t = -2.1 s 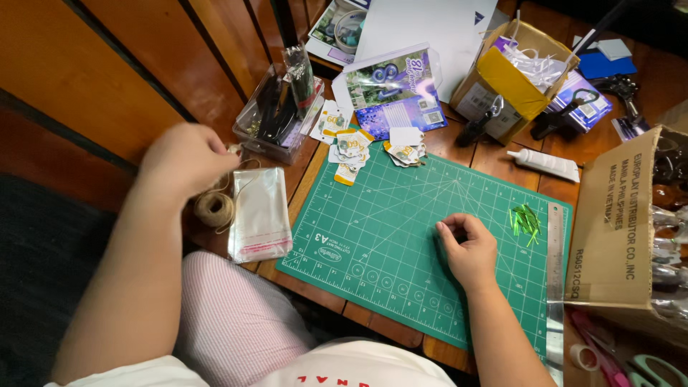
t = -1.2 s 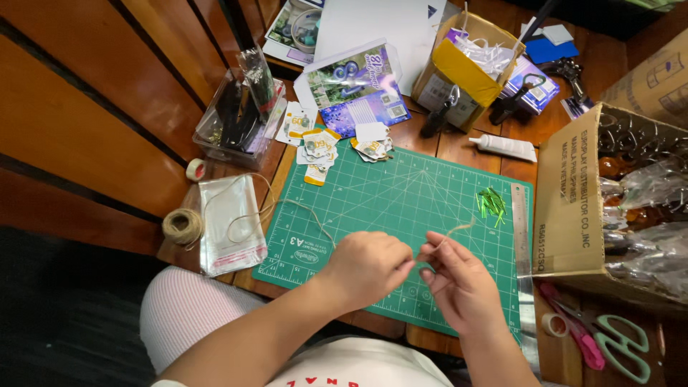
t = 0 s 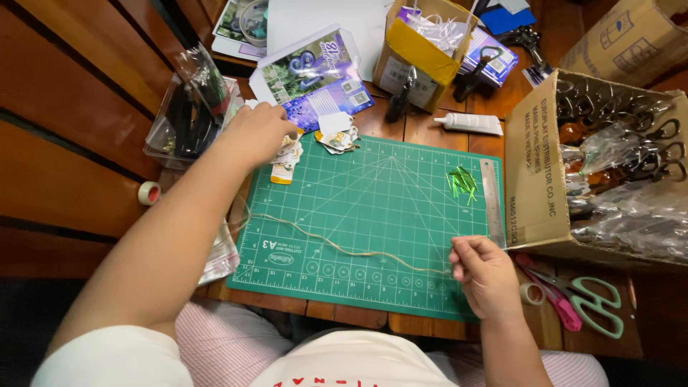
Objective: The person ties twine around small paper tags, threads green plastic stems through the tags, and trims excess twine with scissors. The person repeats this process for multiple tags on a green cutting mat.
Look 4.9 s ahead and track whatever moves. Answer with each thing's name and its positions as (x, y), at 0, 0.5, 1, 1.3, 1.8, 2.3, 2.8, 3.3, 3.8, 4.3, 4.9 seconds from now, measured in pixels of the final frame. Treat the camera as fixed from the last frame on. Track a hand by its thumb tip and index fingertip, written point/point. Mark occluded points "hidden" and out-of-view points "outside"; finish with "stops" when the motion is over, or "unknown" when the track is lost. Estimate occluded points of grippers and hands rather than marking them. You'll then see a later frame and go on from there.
jute twine strand: (328, 242) (327, 238) (330, 237) (308, 224) (319, 230) (318, 229) (320, 229) (317, 228) (315, 228) (313, 226) (367, 263)
white and yellow paper tag: hidden hidden (314, 156) (392, 209) (403, 213) (409, 205) (402, 213) hidden hidden hidden hidden
left hand: (281, 131)/(292, 142) (267, 156)/(280, 146) (330, 167)/(326, 156) (396, 199)/(391, 191) (406, 209)/(405, 201) (405, 212)/(410, 210) (402, 218)/(411, 200) (409, 222)/(417, 227) (416, 227)/(417, 233) (409, 229)/(408, 234) (383, 211)/(381, 218)
right hand: (462, 242)/(457, 241) (454, 241)/(446, 233) (441, 236)/(439, 232) (429, 214)/(430, 211) (420, 208)/(419, 207) (417, 206)/(415, 207) (414, 213)/(412, 212) (424, 211)/(414, 206) (419, 207)/(414, 207) (440, 201)/(434, 193) (403, 228)/(399, 206)

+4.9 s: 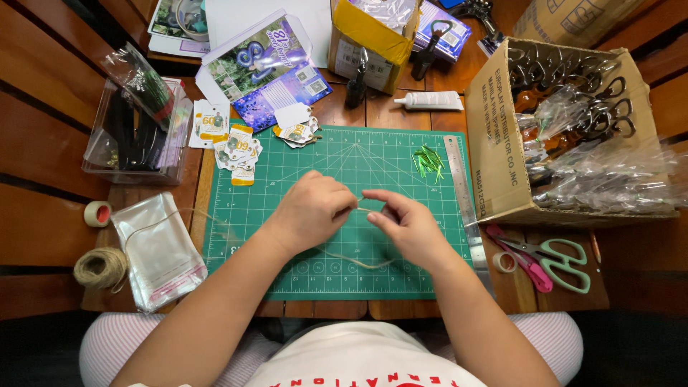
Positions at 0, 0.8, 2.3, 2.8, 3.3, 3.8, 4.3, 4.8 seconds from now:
jute twine strand: (339, 257) (349, 244) (357, 241) (352, 236) (348, 236) (345, 230) (349, 226) (369, 224)
left hand: (347, 202)/(346, 210) (349, 214)/(350, 218) (347, 228)/(339, 227) (347, 215)/(341, 214) (342, 215)/(332, 220) (344, 202)/(334, 205) (358, 205)/(360, 202) (362, 196)/(365, 196)
right hand: (371, 216)/(365, 195) (378, 211)/(378, 175) (365, 216)/(362, 203) (367, 206)/(364, 186) (363, 208)/(358, 202) (367, 211)/(364, 209) (367, 204)/(369, 203) (493, 243)/(494, 227)

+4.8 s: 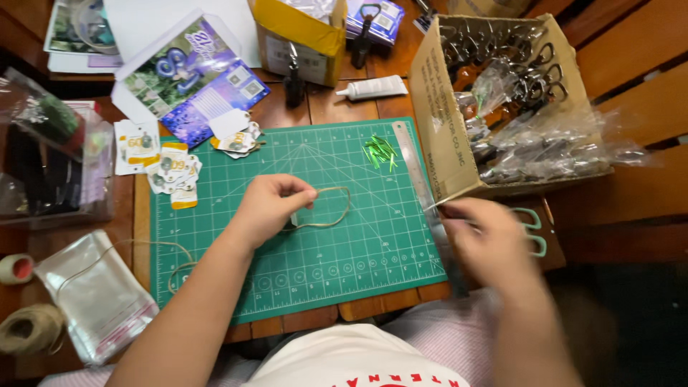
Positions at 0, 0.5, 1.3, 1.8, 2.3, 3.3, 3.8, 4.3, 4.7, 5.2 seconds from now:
jute twine strand: (323, 225) (323, 226) (152, 255) (156, 248) (152, 248) (244, 216) stops
white and yellow paper tag: (294, 219) (299, 210) (309, 194) (304, 204) (305, 201) (318, 187) (309, 191) (317, 189) hidden hidden
pale green-handled scissors: (527, 231) (498, 229) (368, 242) (344, 226) stops
left hand: (312, 197)/(316, 195) (318, 191)/(317, 198) (317, 178)/(322, 178) (316, 181)/(323, 183) (314, 184)/(320, 185) (318, 175)/(320, 169) (313, 181)/(316, 173) (318, 192)/(319, 179) (341, 214)/(341, 204) (324, 113)/(314, 121)
right hand: (449, 223)/(448, 206) (522, 244)/(507, 215) (362, 246)/(350, 233) (335, 224)/(328, 221) (336, 224)/(332, 223) (330, 187)/(328, 161) (314, 167)/(309, 164) (319, 165)/(316, 169) (353, 177)/(353, 178) (329, 125)/(326, 120)

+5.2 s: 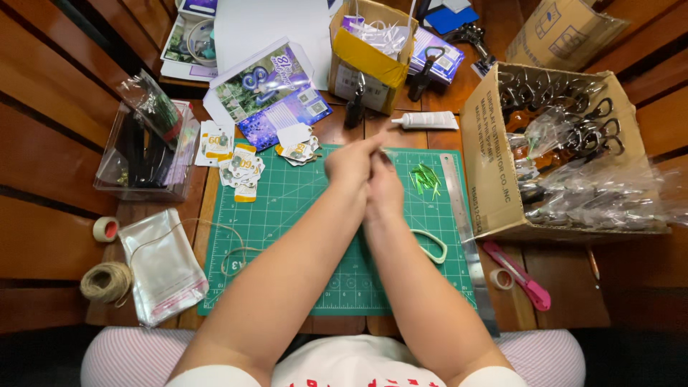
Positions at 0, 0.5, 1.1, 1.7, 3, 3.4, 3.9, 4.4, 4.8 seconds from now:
white and yellow paper tag: hidden hidden (344, 130) (347, 132) (363, 175) (357, 183) (357, 183) (366, 159) (363, 195)
left hand: (384, 136)/(373, 143) (359, 127)/(346, 145) (366, 130)/(362, 136) (368, 158)/(364, 152) (363, 156)/(362, 151) (358, 157)/(355, 148) (363, 168)/(361, 157) (373, 167)/(363, 143) (376, 169)/(368, 166)
right hand: (386, 148)/(385, 143) (356, 147)/(351, 146) (365, 142)/(365, 142) (370, 153)/(369, 149) (369, 154)/(372, 157) (361, 160)/(360, 162) (369, 163)/(367, 159) (370, 150)/(371, 151) (385, 145)/(383, 146)

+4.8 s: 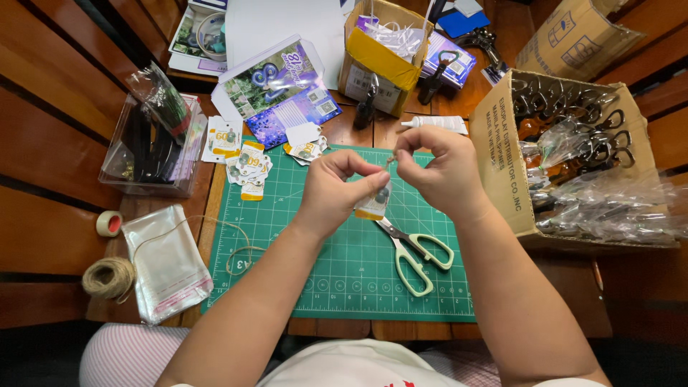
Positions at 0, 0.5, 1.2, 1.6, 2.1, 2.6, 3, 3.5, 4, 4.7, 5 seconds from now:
white and yellow paper tag: (373, 200) (379, 175) (362, 200) (369, 203) (366, 203) (368, 195) (366, 188) (366, 174) (369, 179) (373, 186) (365, 196)
left hand: (388, 175)/(380, 170) (382, 160)/(389, 157) (379, 171)/(381, 170) (378, 171)/(381, 175) (379, 172)/(380, 177) (376, 165)/(377, 172) (368, 164)/(373, 168) (373, 159)/(379, 165) (368, 186)/(374, 196) (376, 162)/(388, 168) (372, 165)/(379, 176)
right hand: (398, 150)/(396, 151) (393, 163)/(390, 164) (388, 163)/(384, 160) (381, 166)/(379, 163) (382, 160)/(378, 161) (381, 149)/(378, 151) (378, 147)/(378, 149) (373, 153)/(370, 152) (398, 131)/(395, 136) (383, 157)/(381, 155) (382, 160)/(375, 153)

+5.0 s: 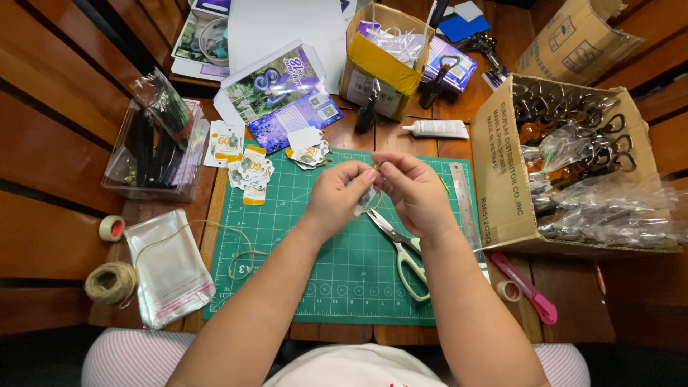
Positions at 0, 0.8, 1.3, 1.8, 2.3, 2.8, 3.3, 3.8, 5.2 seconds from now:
jute twine strand: (244, 234) (244, 234) (244, 234) (244, 234) (244, 234) (244, 234) (342, 217) hidden (359, 131)
white and yellow paper tag: (365, 200) hidden hidden (368, 211) (370, 207) (371, 206) (356, 150) (354, 51) (378, 49)
pale green-handled scissors: (402, 248) (402, 248) (402, 248) (402, 248) (402, 248) (402, 248) (404, 251) (443, 104) (425, 72)
left hand: (372, 169)/(379, 180) (377, 178)/(380, 182) (377, 180)/(381, 189) (370, 181)/(377, 187) (375, 179)/(380, 181) (388, 178)/(388, 169) (369, 121)/(371, 118) (377, 28)/(372, 24) (399, 45)/(394, 43)
right hand: (383, 164)/(375, 157) (386, 167)/(385, 164) (383, 162)/(382, 165) (376, 161)/(377, 161) (391, 157)/(384, 158) (396, 174)/(393, 166) (413, 280)/(405, 242) (420, 124)/(421, 108) (401, 65)/(402, 77)

